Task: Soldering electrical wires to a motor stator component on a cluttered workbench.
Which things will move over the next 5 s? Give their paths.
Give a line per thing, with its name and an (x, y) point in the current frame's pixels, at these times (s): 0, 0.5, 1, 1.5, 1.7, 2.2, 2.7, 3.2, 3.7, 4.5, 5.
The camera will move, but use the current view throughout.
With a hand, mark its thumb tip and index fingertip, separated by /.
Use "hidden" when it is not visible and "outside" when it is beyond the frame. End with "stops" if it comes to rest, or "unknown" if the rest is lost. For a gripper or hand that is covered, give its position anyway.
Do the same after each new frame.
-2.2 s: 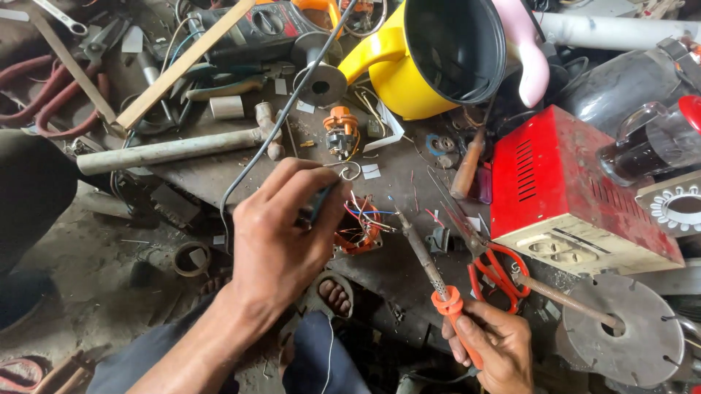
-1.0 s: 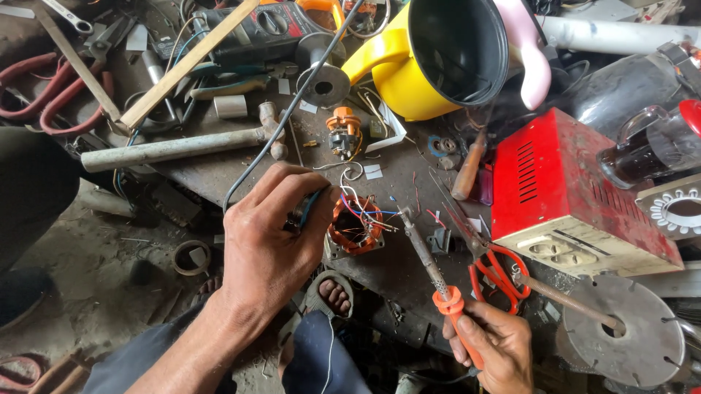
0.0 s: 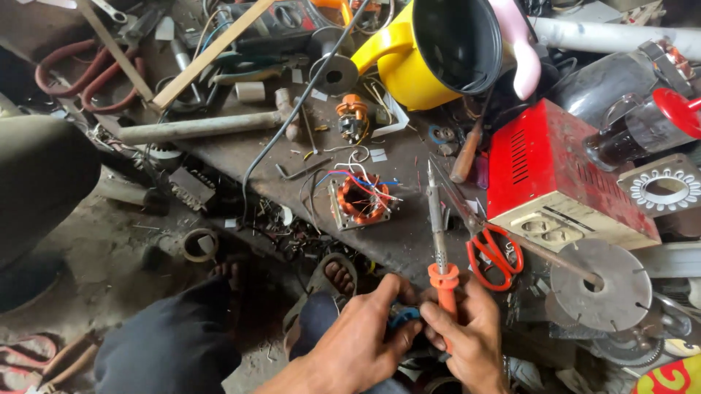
soldering iron with orange handle: (441, 263) (453, 273) (404, 301) (376, 288) (376, 288) (375, 285) stops
small blue spool of solder wire: (403, 318) (367, 337) (260, 287) (241, 269) (241, 266) (240, 263) (238, 264) (237, 265) (239, 265) stops
left hand: (410, 326)/(408, 303) (395, 331)/(390, 323) (279, 266)/(282, 271) (261, 246)/(265, 254) (264, 241)/(265, 247) (260, 239)/(263, 244) (259, 238)/(262, 243) (259, 239)/(261, 248) (260, 239)/(263, 247) (264, 239)/(266, 248) (267, 239)/(268, 248)
right hand: (428, 307)/(433, 272) (439, 321)/(446, 283) (416, 319)/(406, 305) (389, 307)/(380, 295) (387, 306)/(381, 295) (387, 302)/(380, 291) stops

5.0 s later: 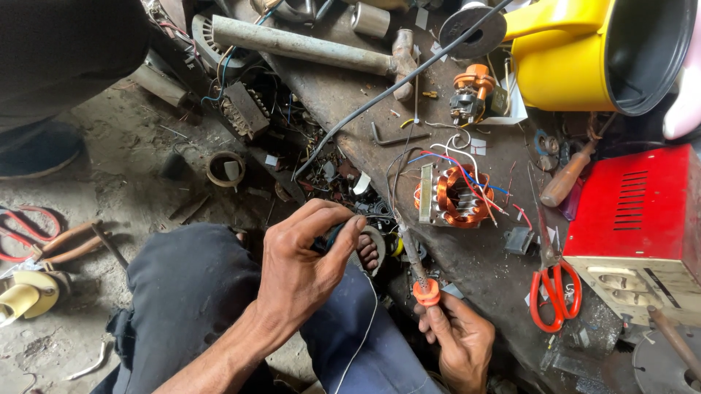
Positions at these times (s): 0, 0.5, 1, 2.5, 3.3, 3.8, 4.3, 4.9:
small blue spool of solder wire: (326, 239) (328, 239) (331, 239) (335, 241) (339, 241) stops
left hand: (362, 218)/(357, 227) (364, 218)/(358, 227) (365, 219)/(361, 226) (368, 219)/(364, 228) (372, 223)/(368, 231) (373, 220)/(369, 230) (376, 220)/(372, 226) (379, 221)/(372, 227)

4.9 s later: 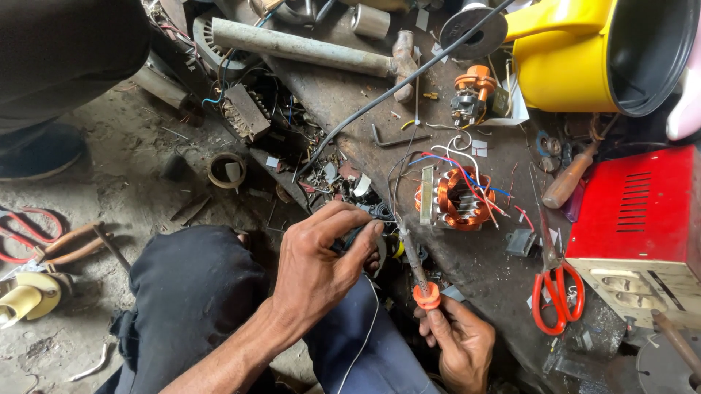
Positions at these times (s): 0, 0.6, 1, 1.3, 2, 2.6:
soldering iron with orange handle: (423, 287) (424, 287) (424, 287) (424, 287) (426, 291) (452, 310)
small blue spool of solder wire: (345, 242) (346, 241) (345, 241) (344, 241) (338, 246) (341, 286)
left hand: (380, 224)/(373, 230) (381, 223)/(375, 228) (380, 223)/(375, 228) (378, 223)/(373, 229) (372, 227)/(369, 234) (375, 282)/(381, 268)
right hand: (434, 310)/(426, 293) (434, 310)/(426, 293) (435, 311)/(426, 295) (434, 310)/(425, 295) (438, 317)/(429, 299) (453, 345)/(449, 320)

